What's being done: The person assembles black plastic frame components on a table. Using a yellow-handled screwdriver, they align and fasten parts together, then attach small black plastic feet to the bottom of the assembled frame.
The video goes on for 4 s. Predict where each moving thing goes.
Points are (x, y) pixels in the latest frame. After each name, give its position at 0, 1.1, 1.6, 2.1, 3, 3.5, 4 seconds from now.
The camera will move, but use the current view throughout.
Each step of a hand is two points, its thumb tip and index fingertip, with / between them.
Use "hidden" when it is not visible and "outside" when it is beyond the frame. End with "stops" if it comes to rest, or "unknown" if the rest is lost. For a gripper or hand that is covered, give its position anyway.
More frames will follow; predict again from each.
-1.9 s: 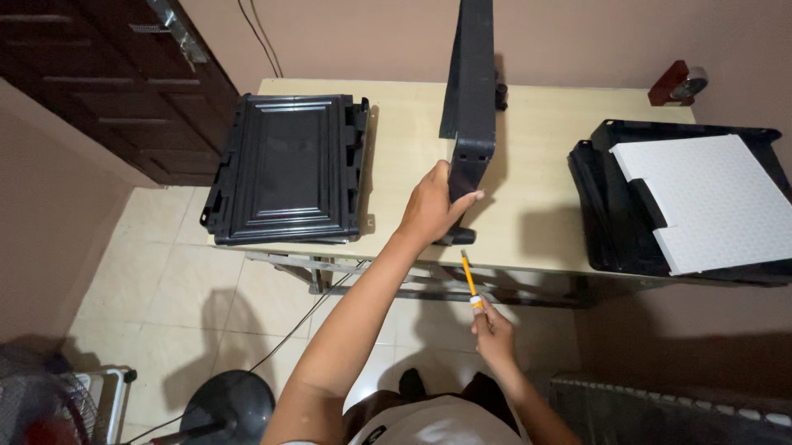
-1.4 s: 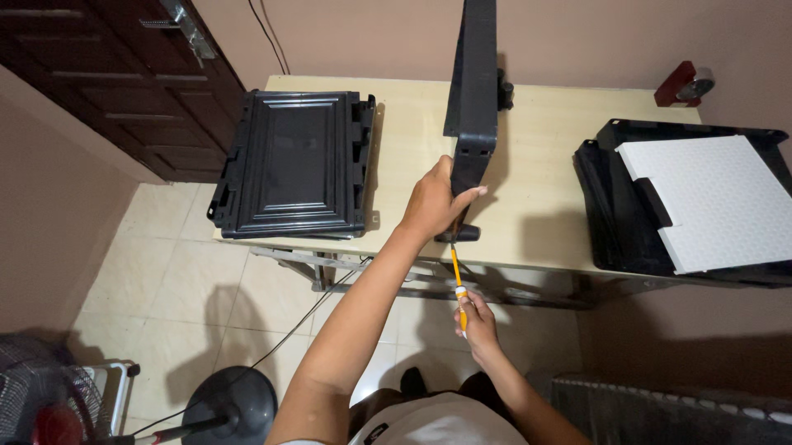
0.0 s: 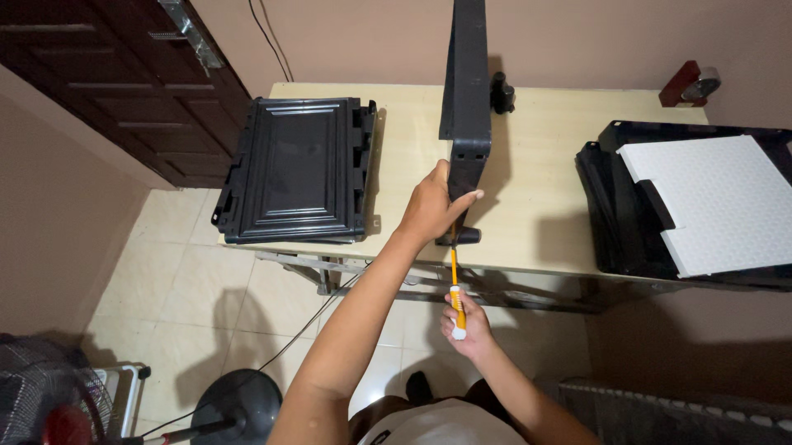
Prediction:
black plastic frame panel: (467, 124) (465, 120) (465, 121) (460, 135) (467, 123) (467, 102) (468, 97)
yellow-handled screwdriver: (455, 293) (558, 218) hidden hidden hidden hidden hidden
small black plastic foot: hidden hidden hidden (495, 108) (544, 150) (533, 181) (513, 169)
left hand: (480, 194)/(453, 179) (480, 194)/(452, 178) (480, 196)/(450, 187) (475, 211)/(461, 192) (489, 190)/(448, 166) (494, 170)/(470, 128) (488, 177)/(467, 126)
right hand: (460, 292)/(448, 301) (553, 232)/(561, 227) (530, 183)/(541, 163) (503, 120)/(503, 96) (561, 162)/(557, 146) (548, 198)/(553, 175) (530, 181)/(529, 156)

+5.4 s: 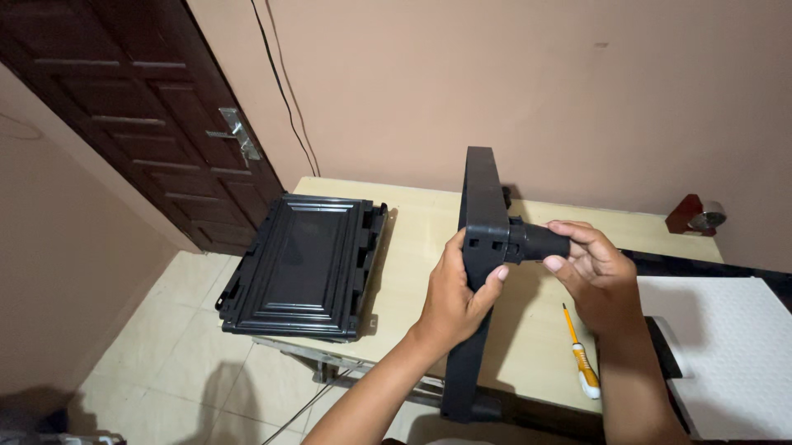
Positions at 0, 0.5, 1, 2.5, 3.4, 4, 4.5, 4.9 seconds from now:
black plastic frame panel: (480, 266) (485, 255) (485, 252) (499, 254) (498, 256) (496, 257) (484, 252) (481, 251)
yellow-handled screwdriver: (579, 352) (579, 352) (579, 352) (579, 352) (579, 352) (579, 352) (579, 352) (567, 336)
small black plastic foot: (538, 242) (543, 220) (544, 220) (553, 234) (546, 230) (539, 227) (540, 219) (534, 215)
left hand: (503, 270)/(475, 225) (507, 250)/(481, 205) (511, 250)/(485, 206) (532, 261)/(500, 216) (526, 254)/(497, 216) (524, 250)/(493, 211) (509, 240)/(467, 195) (508, 239)/(460, 182)
right hand: (549, 262)/(552, 229) (556, 236)/(555, 203) (548, 235)/(556, 204) (549, 252)/(558, 222) (547, 243)/(551, 227) (544, 238)/(548, 223) (559, 301)/(583, 276) (557, 350)/(567, 343)

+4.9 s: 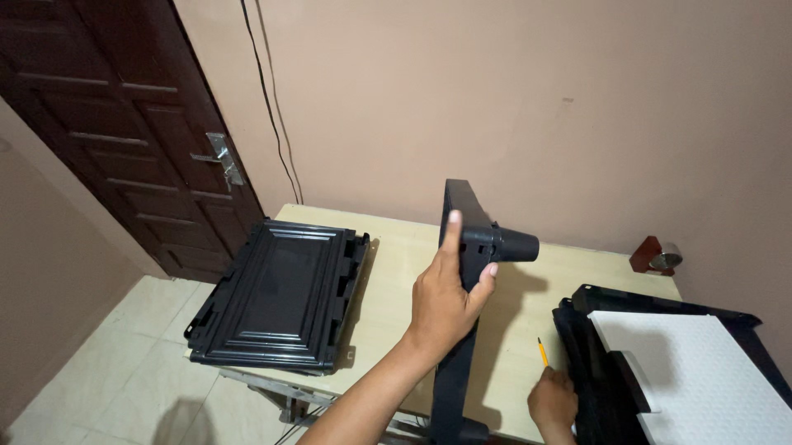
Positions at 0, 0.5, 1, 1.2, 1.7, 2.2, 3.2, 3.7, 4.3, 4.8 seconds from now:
black plastic frame panel: (468, 278) (468, 277) (467, 274) (468, 278) (465, 278) (463, 277) (464, 280) (466, 281) (458, 283) (450, 282)
yellow-handled screwdriver: (547, 366) (550, 370) (525, 362) (511, 363) (516, 357) (492, 362) (507, 369) (534, 363) (598, 298) (552, 238)
small black plastic foot: (517, 246) (521, 249) (519, 246) (521, 250) (516, 247) (517, 247) (515, 250) (515, 249) (507, 268) (499, 290)
left hand: (493, 268)/(449, 212) (507, 269)/(465, 221) (502, 269)/(454, 211) (501, 274)/(457, 215) (495, 271)/(453, 215) (498, 272)/(451, 218) (494, 274)/(451, 219) (494, 273)/(451, 222) (483, 287)/(444, 232) (473, 306)/(439, 249)
right hand: (536, 382)/(546, 375) (561, 373)/(553, 347) (547, 342)/(528, 310) (538, 337)/(515, 302) (537, 322)/(513, 299) (517, 323)/(504, 302) (516, 319)/(504, 294) (522, 321)/(503, 292) (558, 289)/(547, 267) (539, 268)/(528, 257)

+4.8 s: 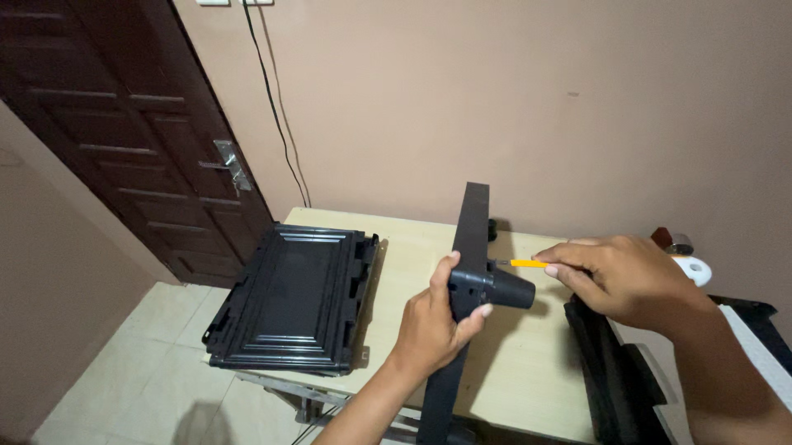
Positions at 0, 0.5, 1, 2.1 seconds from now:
yellow-handled screwdriver: (594, 267) (553, 246) (565, 301) (526, 370)
small black plastic foot: (512, 290) (502, 332) (499, 352) (497, 342)
left hand: (487, 306)/(452, 252) (477, 344)/(449, 287) (476, 361)/(443, 313) (499, 367)/(500, 321)
right hand: (552, 268)/(539, 257) (514, 282)/(502, 276) (514, 316)/(501, 302) (507, 335)/(502, 341)

